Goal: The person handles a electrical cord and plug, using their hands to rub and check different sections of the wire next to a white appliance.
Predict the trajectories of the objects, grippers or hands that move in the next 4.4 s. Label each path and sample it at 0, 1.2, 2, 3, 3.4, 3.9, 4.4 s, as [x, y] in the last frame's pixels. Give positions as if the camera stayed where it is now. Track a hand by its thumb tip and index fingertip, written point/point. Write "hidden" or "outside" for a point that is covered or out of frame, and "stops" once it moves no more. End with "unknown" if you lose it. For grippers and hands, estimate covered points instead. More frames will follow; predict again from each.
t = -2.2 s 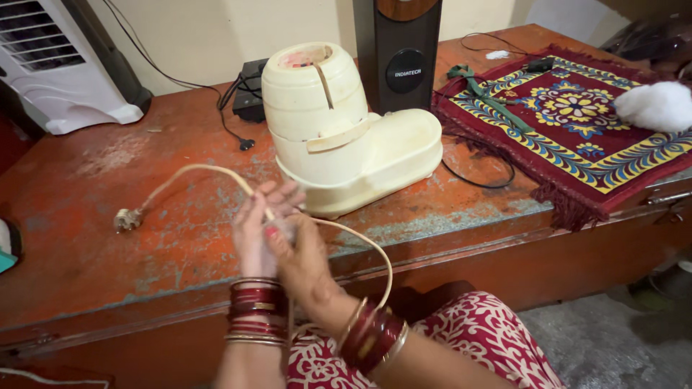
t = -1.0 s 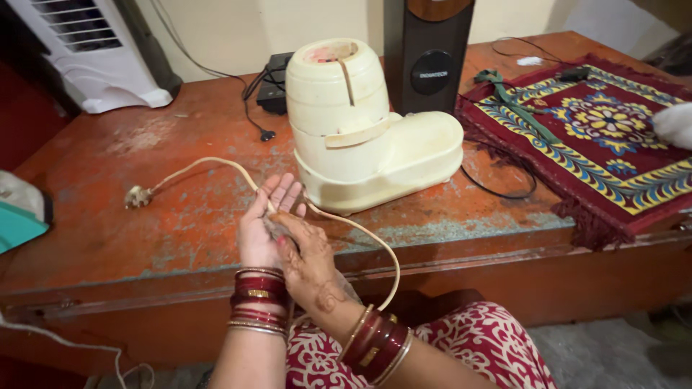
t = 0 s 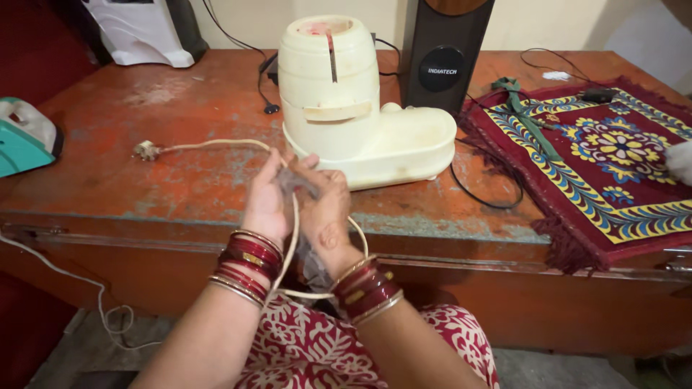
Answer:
cream power cord with plug: [294, 200] [319, 190] [327, 185] [328, 178] [330, 173] [327, 166] [330, 167]
small grey cloth: [296, 184] [323, 191] [334, 178] [337, 181] [343, 182] [333, 181] [341, 186]
left hand: [275, 153]/[295, 154] [296, 160]/[320, 160] [297, 141]/[326, 135] [282, 139]/[310, 133] [317, 150]/[329, 143] [314, 137]/[323, 140] [303, 125]/[323, 151]
right hand: [297, 192]/[293, 165] [325, 234]/[320, 190] [335, 220]/[330, 180] [334, 224]/[329, 182] [341, 208]/[344, 176] [335, 219]/[341, 179] [341, 216]/[350, 171]

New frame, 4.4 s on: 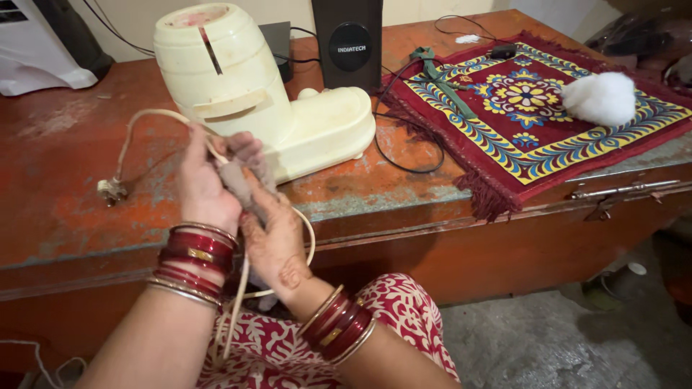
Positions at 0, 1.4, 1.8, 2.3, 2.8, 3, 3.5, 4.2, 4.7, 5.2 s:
cream power cord with plug: [226, 164] [255, 163] [249, 159] [259, 170] [260, 161] [256, 159] [263, 163] [269, 166] [263, 163] [267, 170]
small grey cloth: [238, 182] [266, 179] [257, 177] [266, 185] [261, 188] [259, 189] [266, 193] [273, 196] [264, 193] [269, 195]
left hand: [190, 127]/[217, 149] [263, 139]/[282, 145] [251, 133]/[277, 137] [267, 144]/[288, 147] [260, 134]/[287, 142] [256, 127]/[273, 130] [278, 148]/[278, 140] [273, 154]/[283, 143] [265, 136]/[284, 133] [272, 155]/[283, 146]
right hand: [246, 212]/[243, 165] [261, 211]/[264, 148] [258, 213]/[263, 150] [255, 214]/[267, 153] [257, 215]/[267, 150] [256, 216]/[269, 151] [258, 215]/[277, 154] [267, 205]/[279, 147] [266, 214]/[274, 156] [265, 211]/[264, 162]

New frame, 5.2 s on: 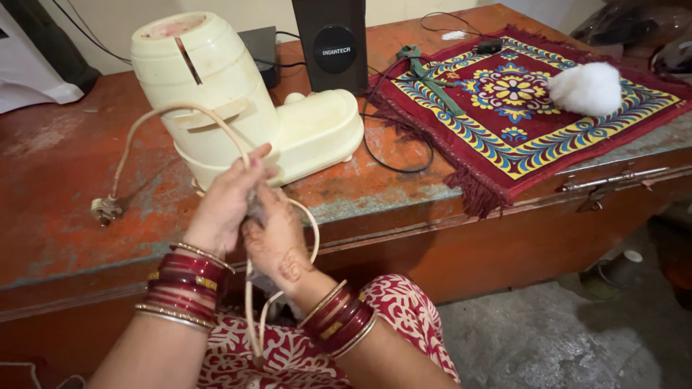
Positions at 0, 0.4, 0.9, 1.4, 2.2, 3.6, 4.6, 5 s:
small grey cloth: [255, 203] [253, 202] [252, 196] [266, 189] [248, 188] [268, 194] [265, 194] [262, 196]
left hand: [256, 163]/[269, 153] [252, 159]/[269, 149] [242, 143]/[268, 139] [250, 150]/[277, 149] [233, 149]/[263, 144] [250, 164]/[280, 161] [248, 161]/[275, 157] [240, 164]/[271, 167]
right hand: [252, 219]/[248, 170] [247, 221]/[253, 165] [244, 201]/[255, 160] [257, 188]/[251, 177] [244, 196]/[250, 186] [256, 198]/[260, 188] [251, 201]/[249, 186] [251, 197]/[253, 196]

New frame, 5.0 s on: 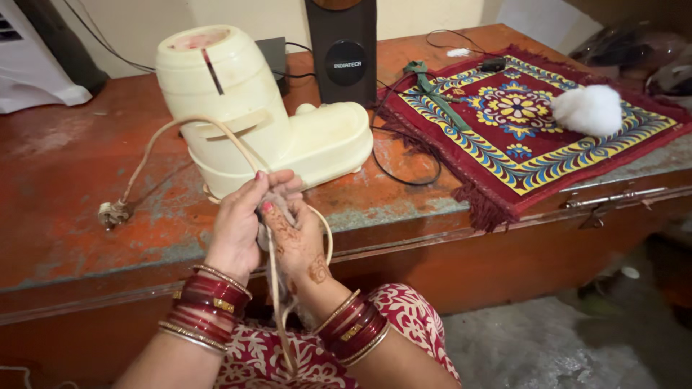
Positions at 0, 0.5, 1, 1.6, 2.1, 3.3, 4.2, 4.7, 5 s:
cream power cord with plug: [264, 197] [224, 191] [170, 216] [167, 221] [163, 222] [176, 224] [161, 221] stops
small grey cloth: [278, 205] [234, 204] [176, 243] [179, 232] [164, 242] [190, 238] [172, 243] [173, 233] [170, 235]
left hand: [259, 174]/[287, 177] [220, 172]/[247, 167] [159, 206]/[205, 194] [152, 211]/[178, 204] [157, 202]/[181, 199] [166, 205]/[185, 200] [159, 205]/[176, 192] [151, 202]/[170, 190] [150, 204]/[169, 190]
right hand: [267, 207]/[268, 205] [225, 221]/[243, 201] [175, 262]/[177, 241] [164, 237]/[179, 228] [157, 248]/[169, 232] [172, 240]/[184, 246] [162, 252]/[184, 230] [163, 245]/[182, 234] [162, 242]/[175, 242]

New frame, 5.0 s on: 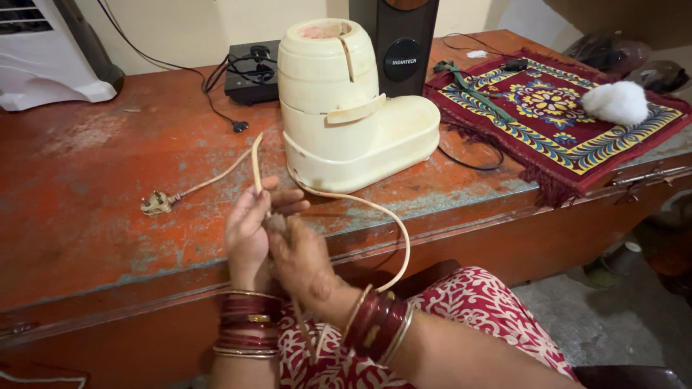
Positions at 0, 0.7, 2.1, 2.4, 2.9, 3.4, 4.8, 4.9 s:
cream power cord with plug: [266, 212] [249, 217] [275, 200] [271, 207] [278, 204] [284, 204] [265, 210] [265, 217]
small grey cloth: [277, 226] [265, 239] [284, 211] [281, 222] [281, 216] [291, 218] [281, 223] [283, 231]
left hand: [263, 195]/[275, 182] [234, 198]/[246, 184] [262, 193]/[283, 176] [261, 192]/[277, 175] [244, 189]/[283, 193] [278, 196]/[295, 192] [262, 198]/[276, 194] [254, 200]/[268, 194]
right hand: [274, 233]/[278, 233] [268, 260]/[279, 215] [264, 212]/[277, 201] [272, 220]/[283, 201] [267, 214]/[273, 224] [275, 222]/[277, 220] [277, 230]/[278, 232] [277, 231]/[283, 223]

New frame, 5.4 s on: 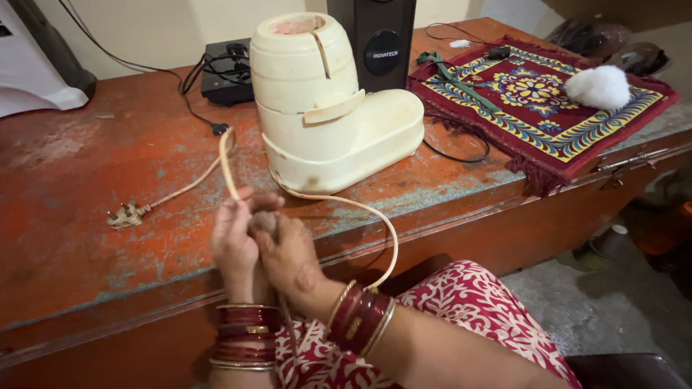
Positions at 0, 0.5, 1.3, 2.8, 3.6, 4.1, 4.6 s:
cream power cord with plug: [244, 211] [252, 207] [258, 194] [262, 191] [283, 180] [275, 182] [276, 184]
small grey cloth: [263, 225] [262, 222] [250, 214] [253, 207] [278, 200] [269, 203] [272, 196]
left hand: [238, 197]/[251, 183] [227, 194]/[246, 172] [218, 192]/[248, 163] [214, 179]/[260, 167] [247, 165]/[268, 154] [237, 164]/[264, 153] [247, 164]/[272, 151]
right hand: [259, 227]/[262, 228] [260, 231]/[258, 218] [257, 222]/[245, 184] [254, 235]/[243, 186] [277, 189]/[264, 179] [275, 215]/[265, 185] [275, 194]/[277, 159]

